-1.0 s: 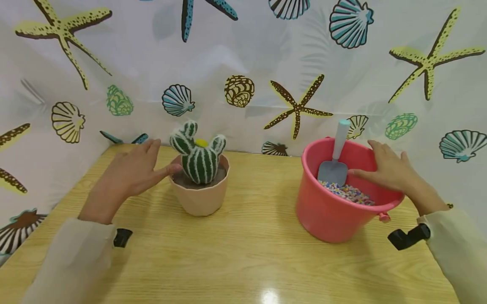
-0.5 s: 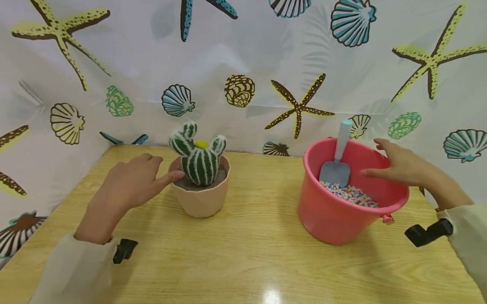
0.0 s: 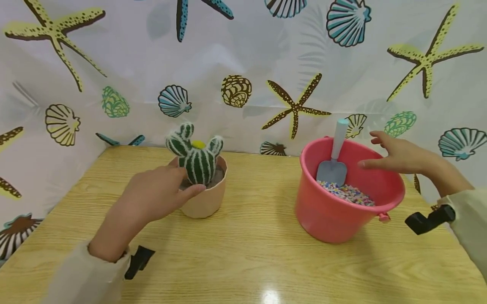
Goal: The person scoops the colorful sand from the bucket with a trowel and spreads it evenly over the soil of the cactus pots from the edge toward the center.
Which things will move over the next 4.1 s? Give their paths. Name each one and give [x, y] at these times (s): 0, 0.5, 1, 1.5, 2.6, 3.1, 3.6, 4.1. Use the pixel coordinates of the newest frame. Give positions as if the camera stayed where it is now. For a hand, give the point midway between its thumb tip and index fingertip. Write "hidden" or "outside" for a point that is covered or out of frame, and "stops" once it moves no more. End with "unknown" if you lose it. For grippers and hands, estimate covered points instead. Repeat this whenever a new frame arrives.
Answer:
light blue plastic trowel: [334, 160] [334, 160] [334, 160] [334, 160] [348, 156] [346, 160] stops
left hand: [189, 184] [224, 177] [259, 157] [276, 154] [295, 159] stops
right hand: [339, 149] [336, 139] [326, 134] [317, 132] [331, 125] [331, 134] [333, 138] [331, 140]

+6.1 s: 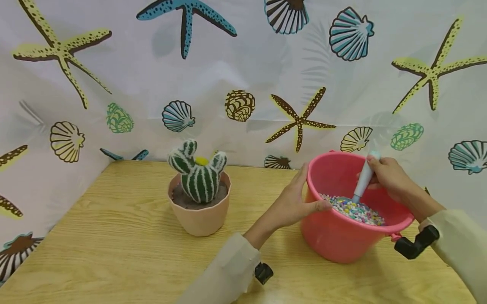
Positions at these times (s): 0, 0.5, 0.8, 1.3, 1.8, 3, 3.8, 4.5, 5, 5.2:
light blue plastic trowel: [358, 194] [358, 196] [358, 195] [364, 188] [367, 183] [365, 177] [363, 169] [357, 168] [357, 168] [355, 172]
right hand: [338, 161] [337, 161] [337, 158] [347, 151] [350, 146] [349, 143] [351, 137] [348, 138] stops

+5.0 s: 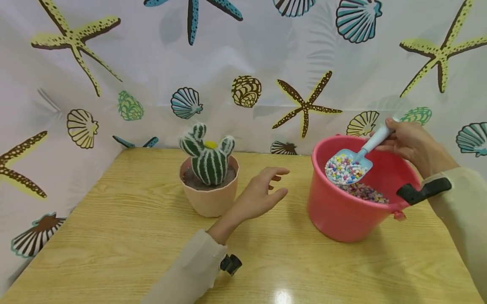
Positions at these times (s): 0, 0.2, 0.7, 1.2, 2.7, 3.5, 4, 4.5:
light blue plastic trowel: [362, 153] [360, 157] [362, 158] [364, 164] [361, 175] [360, 171] [367, 165] [365, 161]
left hand: [272, 178] [271, 179] [262, 176] [250, 178] [176, 168] [178, 166] [187, 170] [189, 172]
right hand: [354, 123] [353, 126] [363, 129] [372, 134] [362, 143] [361, 144] [369, 140] [369, 135]

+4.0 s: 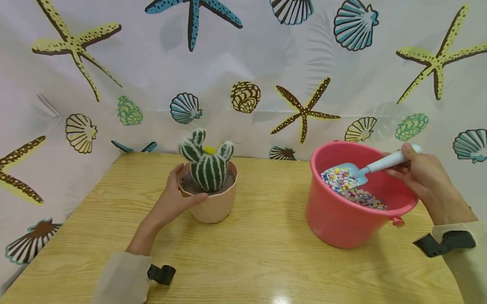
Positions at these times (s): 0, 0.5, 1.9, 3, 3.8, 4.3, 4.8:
light blue plastic trowel: [365, 171] [364, 166] [349, 150] [303, 158] [290, 161] [282, 161] [280, 161]
cactus in a peach pot: [208, 187] [213, 187] [225, 192] stops
left hand: [186, 175] [188, 176] [199, 181] [199, 181] unknown
right hand: [368, 145] [368, 140] [360, 129] [315, 135] [302, 136] [292, 137] [288, 136]

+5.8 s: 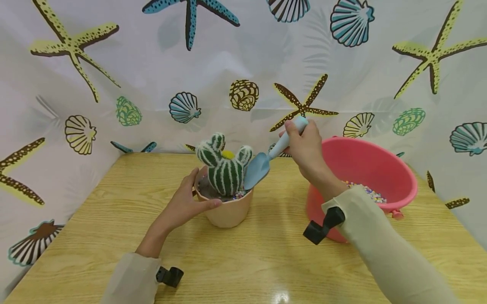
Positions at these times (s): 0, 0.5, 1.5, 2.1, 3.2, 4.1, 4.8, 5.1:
light blue plastic trowel: [270, 157] [285, 149] [334, 140] [361, 136] [382, 158] [384, 163] [384, 164] [380, 167]
left hand: [199, 180] [198, 178] [195, 184] [199, 189] [256, 183] [293, 163] [308, 165] [308, 165]
right hand: [273, 126] [291, 120] [340, 110] [371, 106] [382, 126] [369, 135] [360, 136] [358, 140]

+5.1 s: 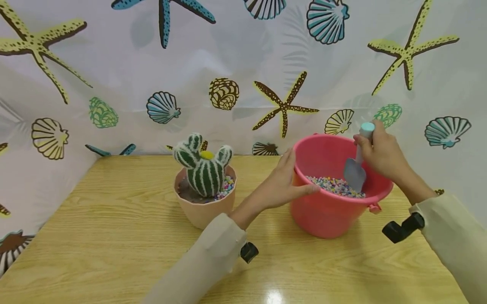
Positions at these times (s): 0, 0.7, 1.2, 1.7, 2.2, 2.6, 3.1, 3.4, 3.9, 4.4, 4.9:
light blue plastic trowel: [358, 163] [354, 169] [347, 171] [342, 170] [339, 162] [338, 162] [340, 160] [340, 161] [343, 158] [345, 154] [345, 150]
right hand: [337, 137] [342, 140] [334, 138] [337, 137] [345, 136] [343, 136] [346, 136] [347, 135] [351, 136] [354, 132] [357, 129]

